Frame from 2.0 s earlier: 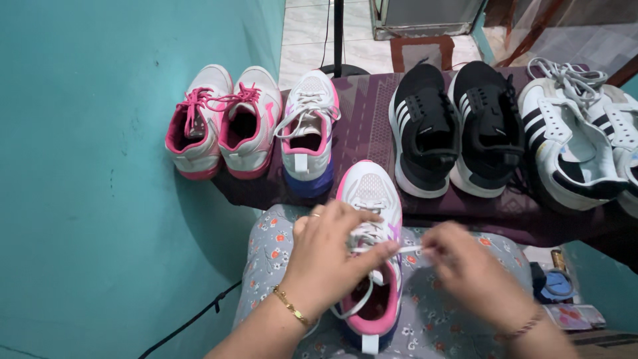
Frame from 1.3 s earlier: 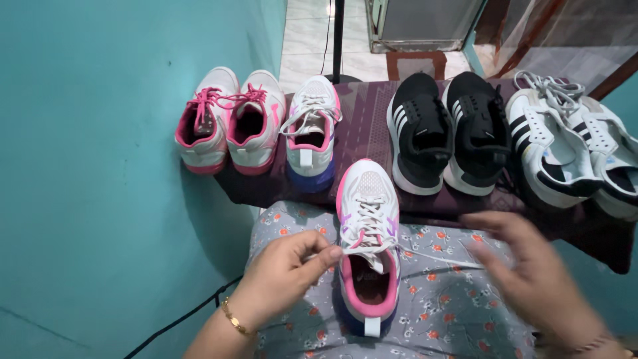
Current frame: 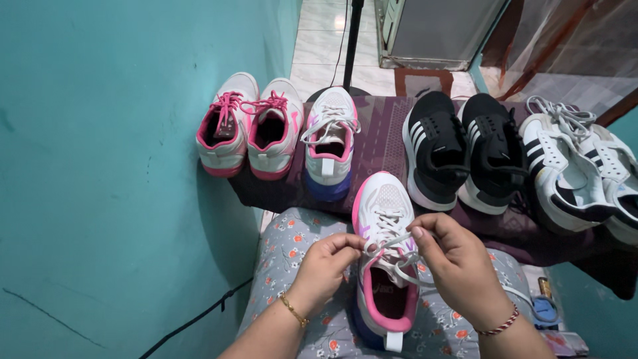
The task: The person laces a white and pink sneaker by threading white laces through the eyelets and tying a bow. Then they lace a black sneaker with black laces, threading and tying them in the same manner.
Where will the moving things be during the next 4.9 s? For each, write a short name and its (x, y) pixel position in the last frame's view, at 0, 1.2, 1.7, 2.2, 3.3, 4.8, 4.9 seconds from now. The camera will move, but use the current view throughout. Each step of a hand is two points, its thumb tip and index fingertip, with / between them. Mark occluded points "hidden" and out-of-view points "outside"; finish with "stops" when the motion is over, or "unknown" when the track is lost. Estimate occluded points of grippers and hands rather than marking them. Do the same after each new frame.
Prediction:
white shoelace: (387, 247) (382, 245) (386, 248) (386, 242) (390, 232) (393, 244) (391, 243)
left hand: (358, 252)/(371, 247) (304, 208)/(319, 214) (314, 226)/(312, 208) (343, 238)/(338, 233) (382, 229)/(382, 215) (370, 267)/(357, 260) (369, 260)/(354, 258)
right hand: (416, 233)/(409, 232) (425, 230)/(415, 217) (431, 260)/(432, 264) (451, 258)/(452, 259) (395, 219)/(387, 218) (411, 254)/(411, 242) (418, 248)/(415, 242)

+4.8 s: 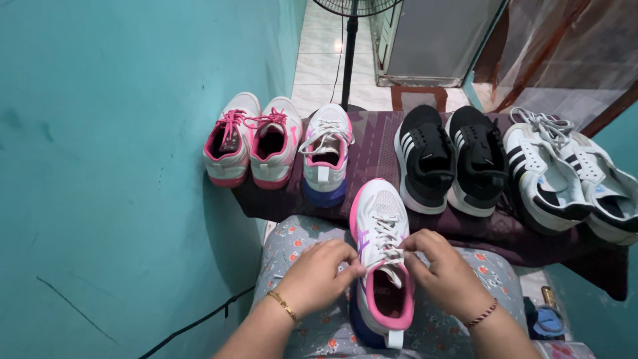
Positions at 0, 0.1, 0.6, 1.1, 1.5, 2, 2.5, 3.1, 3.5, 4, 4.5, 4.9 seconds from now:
white and pink sneaker with blue heel: (382, 263) (381, 263) (381, 266) (381, 266) (381, 266) (380, 265) (380, 263) (379, 262) (399, 193) (380, 149) (371, 156) (372, 151)
white shoelace: (387, 247) (385, 247) (385, 243) (388, 241) (389, 246) (385, 246) (381, 247) (376, 131) stops
white and pink sneaker with blue heel: (327, 156) (327, 156) (327, 156) (327, 156) (327, 156) (327, 156) (327, 156) (327, 156) (327, 156) (326, 144) stops
left hand: (365, 269)/(353, 263) (363, 263)/(350, 262) (362, 224)/(378, 221) (380, 238)/(394, 223) (387, 245)/(382, 229) (377, 245)/(373, 242) (355, 247)/(352, 250) (361, 272)/(352, 247) (361, 244)/(348, 204) (340, 188)/(332, 164) stops
right hand: (404, 257)/(404, 246) (410, 251)/(408, 246) (433, 246)/(421, 247) (407, 251)/(405, 240) (395, 246)/(391, 239) (396, 248)/(390, 260) (422, 241)/(410, 234) (392, 292)/(405, 239) (426, 232)/(437, 186) (398, 172)/(407, 146) (385, 166)/(388, 152) (383, 157)/(389, 144)

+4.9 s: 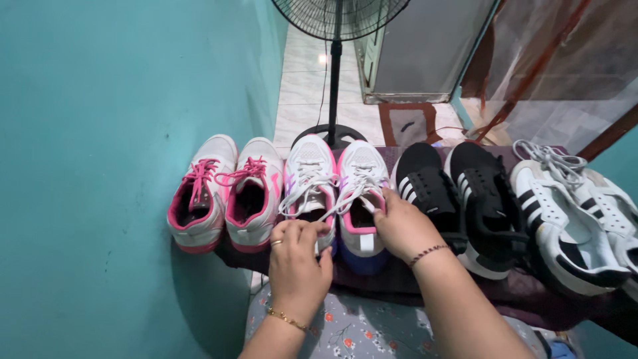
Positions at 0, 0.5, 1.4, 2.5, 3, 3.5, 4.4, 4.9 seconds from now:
black sneaker with white stripes: (427, 191) (425, 201) (415, 301) (443, 323) (443, 323) (443, 323) (443, 323) (422, 324)
black shoelace: hidden hidden hidden (570, 192) (551, 145) (530, 273) outside outside
left hand: (329, 251)/(324, 226) (405, 314)/(392, 278) (411, 351)/(380, 280) (582, 223)/(561, 184) (509, 111)/(502, 71) (486, 231)/(518, 224) (493, 286)/(487, 270) (424, 299)/(404, 264)
right hand: (376, 210)/(381, 192) (428, 269)/(433, 237) (516, 288)/(516, 273) (619, 217)/(601, 199) outside (558, 235)/(536, 227) (499, 288)/(484, 298) (513, 276)/(497, 264)

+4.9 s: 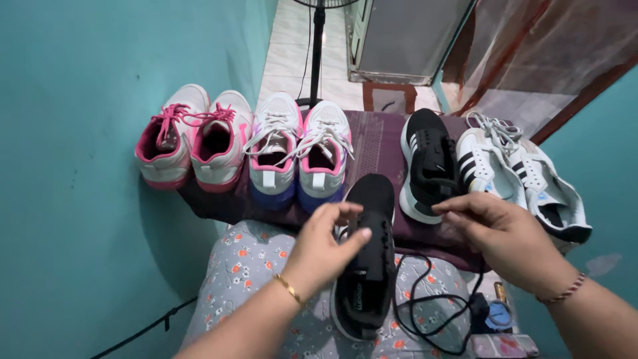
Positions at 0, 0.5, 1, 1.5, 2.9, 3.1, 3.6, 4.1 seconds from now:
black sneaker with white stripes: (366, 257) (375, 253) (374, 251) (375, 255) (382, 243) (376, 259) (376, 250) (377, 255)
black shoelace: (434, 299) (427, 287) (414, 269) (415, 274) (424, 273) (416, 292) (428, 279) (394, 190)
left hand: (368, 234)/(356, 207) (362, 249)/(356, 213) (354, 243)/(362, 215) (353, 243)/(361, 214) (360, 271)/(376, 260) (346, 264)/(371, 256) (400, 226)/(409, 202) (351, 174)/(357, 182)
right hand: (448, 219)/(438, 210) (398, 217)/(396, 210) (378, 217)/(371, 211) (378, 221)/(369, 219) (419, 264)/(419, 242) (407, 266)/(413, 251) (417, 240)/(406, 246) (613, 239)/(585, 219)

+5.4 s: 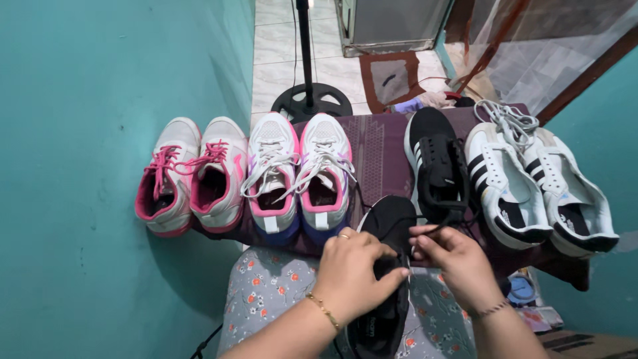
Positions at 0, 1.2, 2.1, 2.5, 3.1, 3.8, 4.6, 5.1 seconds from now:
black shoelace: (415, 239) (395, 244) (384, 247) (350, 275) (378, 267) (387, 271) (396, 268) (391, 259)
left hand: (407, 276)/(391, 259) (399, 271)/(392, 266) (354, 270)/(346, 246) (348, 297)/(351, 288) (364, 274)/(351, 273) (378, 279)/(357, 280) (358, 299)/(343, 302) (370, 288)/(361, 266)
right hand: (423, 240)/(415, 234) (404, 248)/(403, 250) (409, 279)/(401, 269) outside (403, 265)/(419, 273) (405, 273)/(423, 282) (428, 281)/(438, 285) (390, 244)/(396, 241)

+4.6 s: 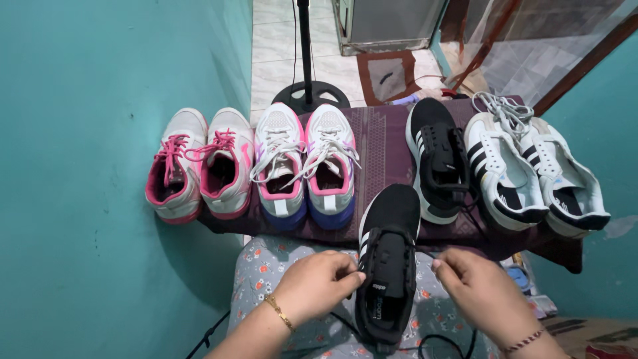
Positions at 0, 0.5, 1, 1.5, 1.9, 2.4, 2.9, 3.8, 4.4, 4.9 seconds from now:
black sneaker with white stripes: (387, 267) (386, 264) (387, 260) (390, 258) (389, 259) (388, 263) (388, 262) (390, 326) stops
black shoelace: (399, 249) (393, 243) (408, 237) (411, 240) (416, 261) (391, 239) (388, 248) (422, 262) (437, 227) (441, 198)
left hand: (363, 279)/(348, 283) (374, 268)/(364, 249) (393, 229)/(395, 219) (398, 228)/(397, 225) (381, 234)/(380, 212) (369, 252)/(361, 254) (370, 278)/(359, 274) (421, 272)/(412, 264) (442, 259)/(456, 253) (458, 235)/(484, 228)
right hand: (430, 262)/(439, 266) (392, 229)/(398, 226) (417, 243)/(418, 241) (412, 249)/(417, 253) (424, 254)/(423, 253) (396, 232)/(399, 225) (419, 270)/(428, 252) (438, 267)/(413, 235) (468, 238)/(444, 196) (435, 251)/(405, 246)

